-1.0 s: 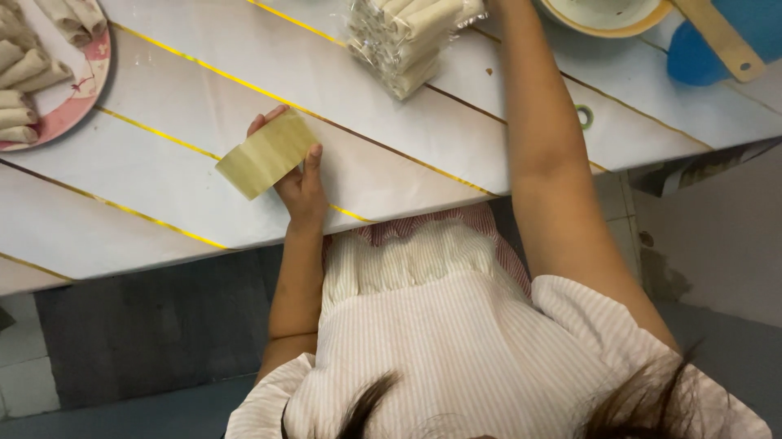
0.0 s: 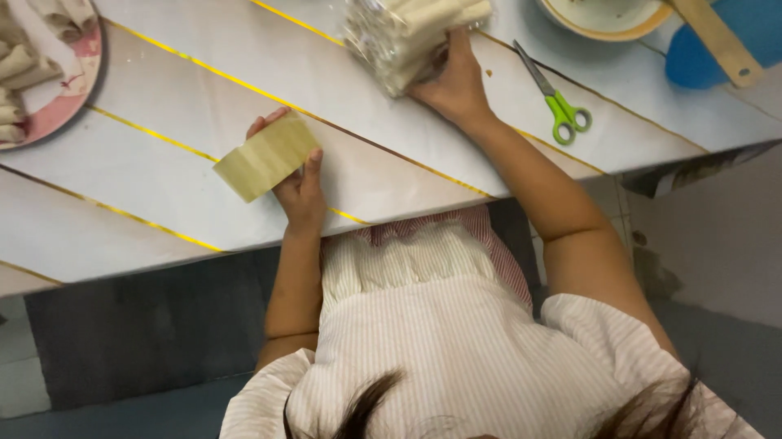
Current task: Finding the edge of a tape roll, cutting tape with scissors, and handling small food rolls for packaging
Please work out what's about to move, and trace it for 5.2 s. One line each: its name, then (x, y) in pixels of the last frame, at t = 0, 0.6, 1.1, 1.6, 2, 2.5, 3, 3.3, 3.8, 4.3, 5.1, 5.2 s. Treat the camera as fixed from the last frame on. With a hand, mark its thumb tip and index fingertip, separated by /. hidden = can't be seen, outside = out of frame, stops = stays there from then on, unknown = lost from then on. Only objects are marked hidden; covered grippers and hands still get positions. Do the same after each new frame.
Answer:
roll of clear packing tape: (266, 156) (291, 155) (293, 162) (287, 162) (289, 160) (295, 156) (298, 153) (301, 162) stops
left hand: (311, 148)/(261, 121) (331, 172)/(295, 124) (352, 168)/(315, 124) (343, 170)/(306, 124) (345, 167)/(309, 123) (350, 158)/(319, 120) (348, 158)/(302, 124) (355, 163)/(313, 127) (359, 165)/(322, 125) stops
right hand: (399, 88)/(435, 35) (428, 96)/(436, 80) (322, 126)/(320, 123) (330, 133)/(325, 128) (330, 130)/(327, 128) (341, 110)/(340, 120) (352, 115)/(348, 105) (332, 140)/(320, 123) (337, 127)/(339, 129) (348, 119)/(344, 125) (344, 116)/(346, 125) (344, 112)/(346, 121)

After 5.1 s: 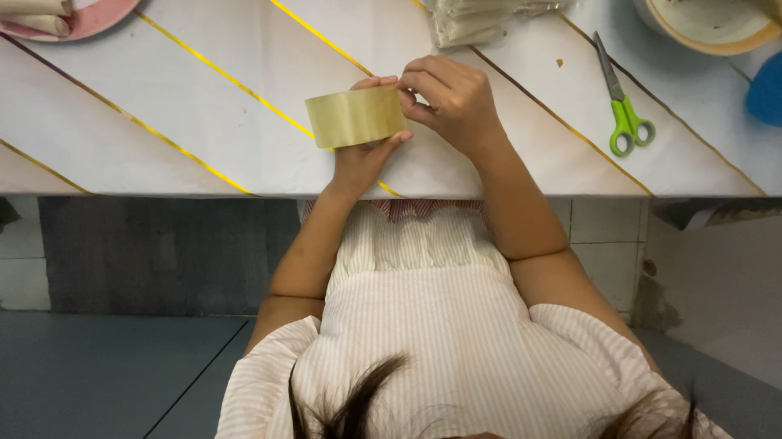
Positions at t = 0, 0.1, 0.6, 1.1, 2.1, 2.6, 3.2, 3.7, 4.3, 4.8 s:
roll of clear packing tape: (354, 116) (356, 114) (363, 122) (352, 125) (350, 65) stops
small strip of clear tape: hidden hidden (414, 87) (480, 65) (455, 94) (495, 78) (422, 142) (423, 118) (422, 89) (424, 108)
left hand: (410, 130)/(383, 81) (410, 128)/(383, 79) (414, 139)/(385, 94) (394, 144)/(363, 89) (443, 111)/(441, 118) (409, 123)/(403, 137) (419, 148)/(411, 143) (418, 129)/(415, 122) (426, 129)/(414, 92) (422, 115)/(417, 116)
right hand: (406, 78)/(406, 88) (407, 74)/(407, 84) (417, 60)/(421, 70) (480, 44)/(482, 45) (470, 78)/(481, 66) (508, 75)/(505, 62) (420, 139)/(429, 131) (425, 105)/(434, 104) (432, 102)/(437, 100) (435, 101)/(430, 100)

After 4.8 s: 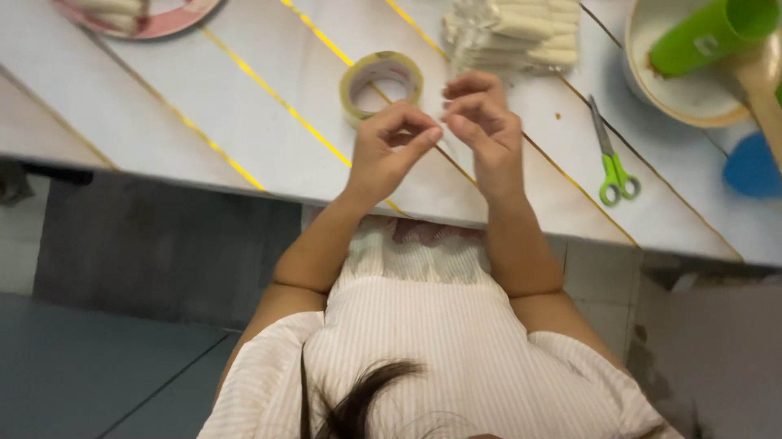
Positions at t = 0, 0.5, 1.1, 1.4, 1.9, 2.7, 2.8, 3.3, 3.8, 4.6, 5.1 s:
green-handled scissors: (608, 159) (608, 159) (608, 159) (608, 159) (608, 159) (608, 159) (608, 159) (602, 163) (610, 180) (414, 149) (412, 142)
small strip of clear tape: (441, 124) (434, 131) (460, 115) (449, 128) (451, 136) (441, 100) (444, 97) (380, 60) (350, 36) (390, 84) (397, 96)
left hand: (439, 131)/(434, 132) (434, 131)/(425, 138) (425, 127)/(429, 119) (447, 132)/(446, 125) (453, 141)/(453, 136) (430, 98)/(426, 85) (433, 92)/(433, 87) (373, 58)/(379, 66) (331, 45)/(342, 50) (377, 85)/(380, 94) (396, 95)/(393, 104)
right hand: (452, 118)/(447, 118) (437, 126)/(439, 126) (461, 112)/(462, 115) (451, 119)/(459, 110) (443, 128)/(451, 109) (668, 175)/(679, 172) (649, 193)/(659, 184) (610, 192)/(627, 172) (609, 215)/(630, 197) (396, 219)/(400, 167) (391, 192)/(403, 170)

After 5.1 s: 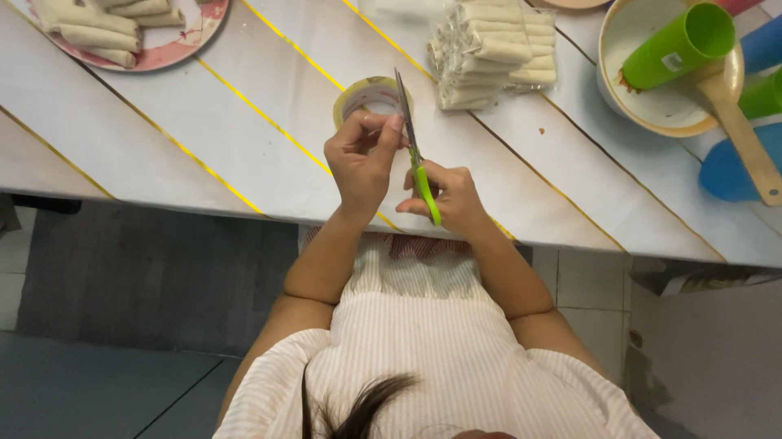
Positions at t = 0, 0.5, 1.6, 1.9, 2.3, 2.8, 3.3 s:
green-handled scissors: (417, 162) (590, 176) (602, 163) stops
small strip of clear tape: (401, 119) (395, 120) (455, 187) (454, 195) (459, 214) (467, 219) (474, 194)
left hand: (400, 118)/(397, 127) (390, 115)/(389, 124) (458, 195)/(449, 203) (452, 198)/(445, 206) (452, 212)/(450, 215) (464, 231)/(467, 175) (473, 201)/(471, 197)
right hand: (396, 209)/(406, 188) (560, 200)/(584, 171) (471, 204)/(466, 203) (471, 201)/(468, 205) (473, 212)/(470, 211) (471, 218)/(473, 218) (474, 199)/(481, 197)

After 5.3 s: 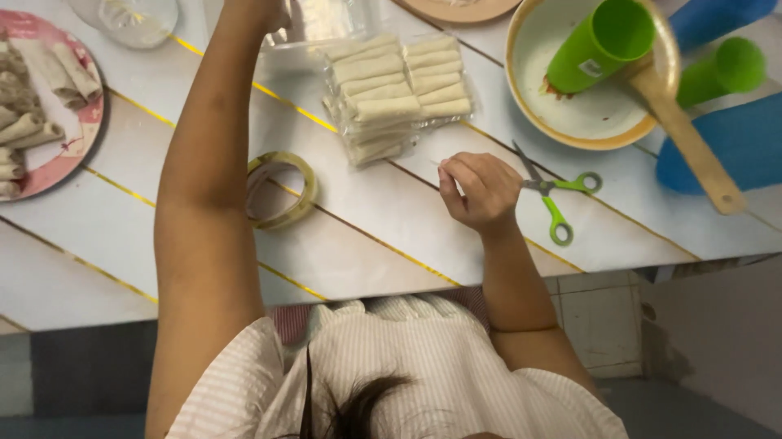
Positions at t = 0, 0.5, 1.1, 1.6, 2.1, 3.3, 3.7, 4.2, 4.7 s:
small strip of clear tape: (436, 163) (439, 168) (462, 209) (460, 173) (477, 160) (409, 211) (428, 189) (430, 215) (431, 208)
empty clear plastic bag: (315, 18) (333, 62) (352, 108) (405, 193) (424, 196) (400, 234) (407, 229) (397, 220) (392, 212)
right hand: (437, 169)/(443, 165) (442, 170)/(447, 168) (476, 204)/(472, 200) (469, 167)/(467, 166) (483, 166)/(483, 161) (408, 215)/(414, 218) (435, 185)/(433, 191) (442, 214)/(441, 212) (442, 205)/(442, 201)

